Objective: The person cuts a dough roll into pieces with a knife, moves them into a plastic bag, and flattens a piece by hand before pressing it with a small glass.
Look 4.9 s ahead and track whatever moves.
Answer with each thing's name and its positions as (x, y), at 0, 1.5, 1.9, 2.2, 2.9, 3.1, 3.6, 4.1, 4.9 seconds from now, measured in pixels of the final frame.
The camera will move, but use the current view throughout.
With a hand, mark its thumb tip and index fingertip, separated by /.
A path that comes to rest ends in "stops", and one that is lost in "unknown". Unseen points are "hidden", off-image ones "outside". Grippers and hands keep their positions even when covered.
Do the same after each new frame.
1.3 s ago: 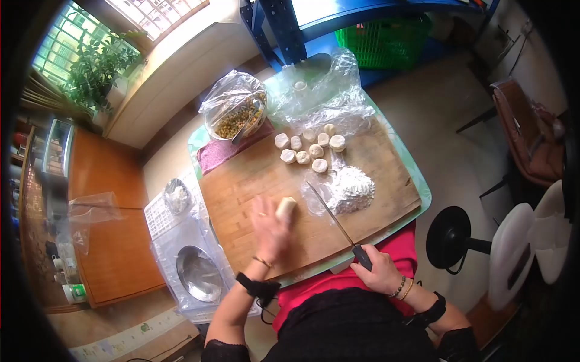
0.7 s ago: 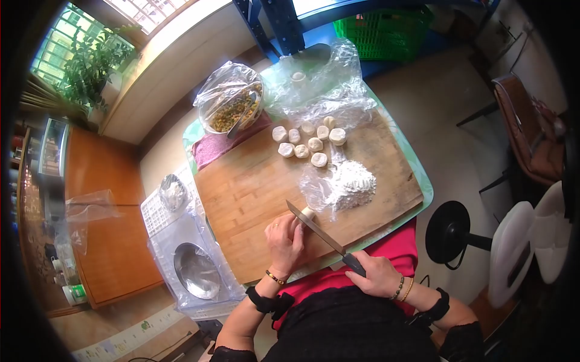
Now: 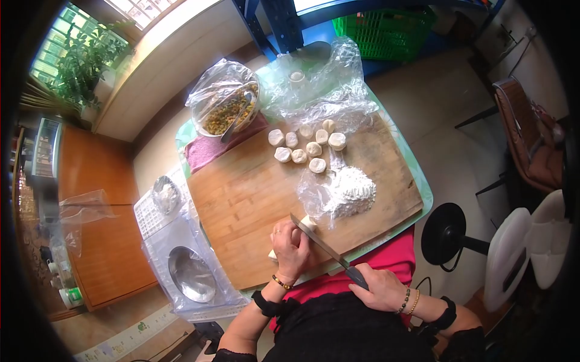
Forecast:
kitchen knife with dark handle: (330, 251) (362, 213) (367, 212) (366, 210) (366, 210) (367, 210) (367, 211) (369, 208) (339, 232)
small dough piece: (308, 223) (322, 208) (311, 199) (317, 204) (312, 197) (313, 198) (313, 198) (313, 198) (295, 174)
left hand: (304, 232)/(299, 227) (321, 212)/(319, 210) (312, 198)/(307, 197) (322, 208)/(317, 199) (313, 203)/(310, 193) (315, 203)/(315, 188) (313, 209)/(311, 193) (317, 203)/(317, 192) (286, 219)/(282, 213)
right hand: (351, 286)/(359, 272) (371, 252)/(376, 238) (375, 253)/(379, 237) (375, 253)/(379, 237) (375, 254)/(379, 239) (375, 255)/(380, 239) (376, 255)/(381, 240) (378, 253)/(382, 238) (358, 270)/(359, 252)

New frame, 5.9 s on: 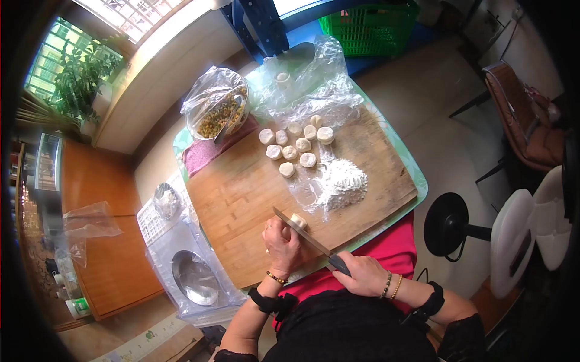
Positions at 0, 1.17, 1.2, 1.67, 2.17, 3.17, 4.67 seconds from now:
kitchen knife with dark handle: (314, 243) (352, 209) (354, 209) (358, 209) (359, 210) (360, 213) (361, 205)
small dough piece: (298, 221) (320, 198) (320, 198) (303, 202) (315, 207) (313, 208) (311, 158)
left hand: (296, 226)/(288, 226) (320, 209)/(313, 191) (320, 208)/(314, 191) (294, 196)/(293, 196) (314, 216)/(318, 200) (318, 215)/(317, 201) (311, 162)/(309, 152)
right hand: (335, 274)/(341, 261) (365, 249)/(369, 236) (366, 249)/(371, 236) (370, 249)/(374, 236) (370, 251)/(374, 238) (371, 254)/(375, 241) (373, 248)/(378, 234)

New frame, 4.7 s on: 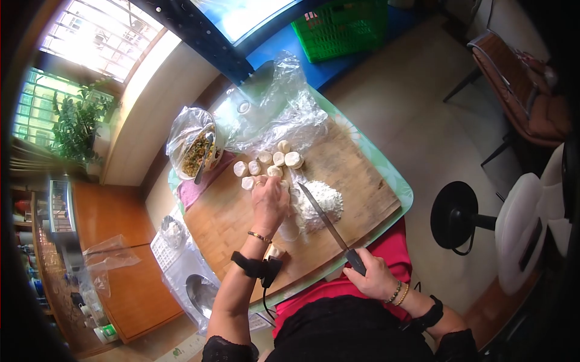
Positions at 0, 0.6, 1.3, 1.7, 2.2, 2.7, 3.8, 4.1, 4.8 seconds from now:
kitchen knife with dark handle: (332, 229) (295, 264) (305, 253) (310, 251) (307, 254) (307, 257) (286, 238) (301, 245) (336, 239)
dough roll: (273, 254) (273, 257) (261, 236) (279, 254) (276, 236) (272, 241) (272, 240) (265, 240) (262, 242)
left hand: (283, 189)/(278, 180) (280, 265)/(266, 250) (260, 229)/(235, 219) (281, 263)/(273, 247) (281, 242)/(273, 230) (277, 235)/(272, 234) (281, 235)/(272, 233) (264, 236)/(261, 232) (300, 241)/(298, 231)
right hand: (345, 271)/(352, 256) (317, 294)/(320, 278) (324, 290)/(329, 273) (327, 287)/(332, 270) (328, 289)/(333, 272) (330, 288)/(336, 274) (311, 263)/(316, 252) (325, 271)/(328, 259) (354, 278)/(359, 262)

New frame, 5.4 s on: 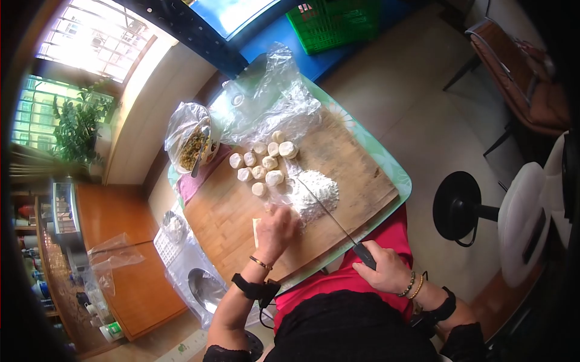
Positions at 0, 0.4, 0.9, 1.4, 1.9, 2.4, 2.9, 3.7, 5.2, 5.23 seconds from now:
kitchen knife with dark handle: (337, 224) (337, 223) (336, 224) (331, 225) (326, 225) (293, 242) (287, 248) (289, 249) (331, 232) (331, 233)
dough roll: (257, 233) (257, 233) (257, 233) (257, 233) (257, 233) (257, 233) (257, 240) (260, 240) (255, 245) (255, 245)
small dough piece: hidden (293, 218) (280, 217) (269, 203) (258, 187) stops
small dough piece: hidden hidden hidden hidden hidden hidden (269, 226) (269, 226) (297, 230) (297, 231)
left hand: (292, 219)/(289, 213) (294, 227)/(291, 212) (278, 210)/(277, 206) (287, 227)/(287, 218) (255, 186)/(253, 180) (248, 225)/(244, 222) (269, 240)/(262, 231) (269, 231)/(262, 231) (305, 239)/(290, 230) (306, 237)/(291, 229)

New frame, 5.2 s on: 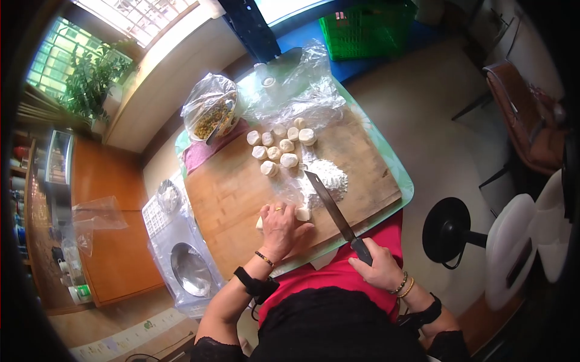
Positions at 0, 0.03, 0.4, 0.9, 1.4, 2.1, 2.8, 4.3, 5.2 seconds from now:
kitchen knife with dark handle: (339, 218) (338, 219) (333, 230) (335, 227) (338, 223) (332, 221) (329, 214) (288, 235) (272, 218)
small dough piece: (303, 214) (303, 214) (300, 203) (304, 203) (305, 205) hidden hidden (273, 152) (273, 152)
left hand: (309, 224)/(296, 212) (310, 223)/(297, 212) (303, 206)/(298, 199) (307, 210)/(301, 202) (304, 217)/(302, 200) (294, 214)/(292, 196) (287, 199)/(285, 189) (267, 216)/(262, 217) (268, 218)/(261, 214)
right hand: (350, 261)/(358, 249) (350, 262)/(357, 250) (343, 273)/(352, 262) (343, 273)/(351, 260) (347, 266)/(352, 256) (342, 264)/(349, 254) (340, 257)/(347, 245) (309, 267)/(316, 254) (292, 243)/(298, 233)

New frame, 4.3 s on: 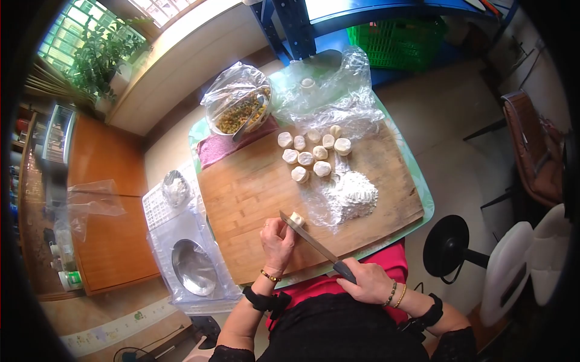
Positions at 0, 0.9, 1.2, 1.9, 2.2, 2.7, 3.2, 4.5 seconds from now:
kitchen knife with dark handle: (319, 247) (301, 227) (324, 228) (366, 225) (372, 224) stops
small dough piece: (296, 219) (296, 219) (296, 219) (335, 224) (332, 223) (332, 223) (327, 219) (323, 209)
left hand: (293, 224)/(287, 225) (292, 226)/(285, 221) (291, 224)/(285, 219) (335, 231)/(335, 223) (330, 221)/(327, 215) (331, 229)/(336, 221) (333, 223)/(326, 218) (320, 204)/(318, 198)
right hand: (339, 281)/(345, 267) (321, 255)/(326, 245) (338, 263)/(343, 250) (373, 268)/(378, 254) (379, 267)/(384, 253) stops

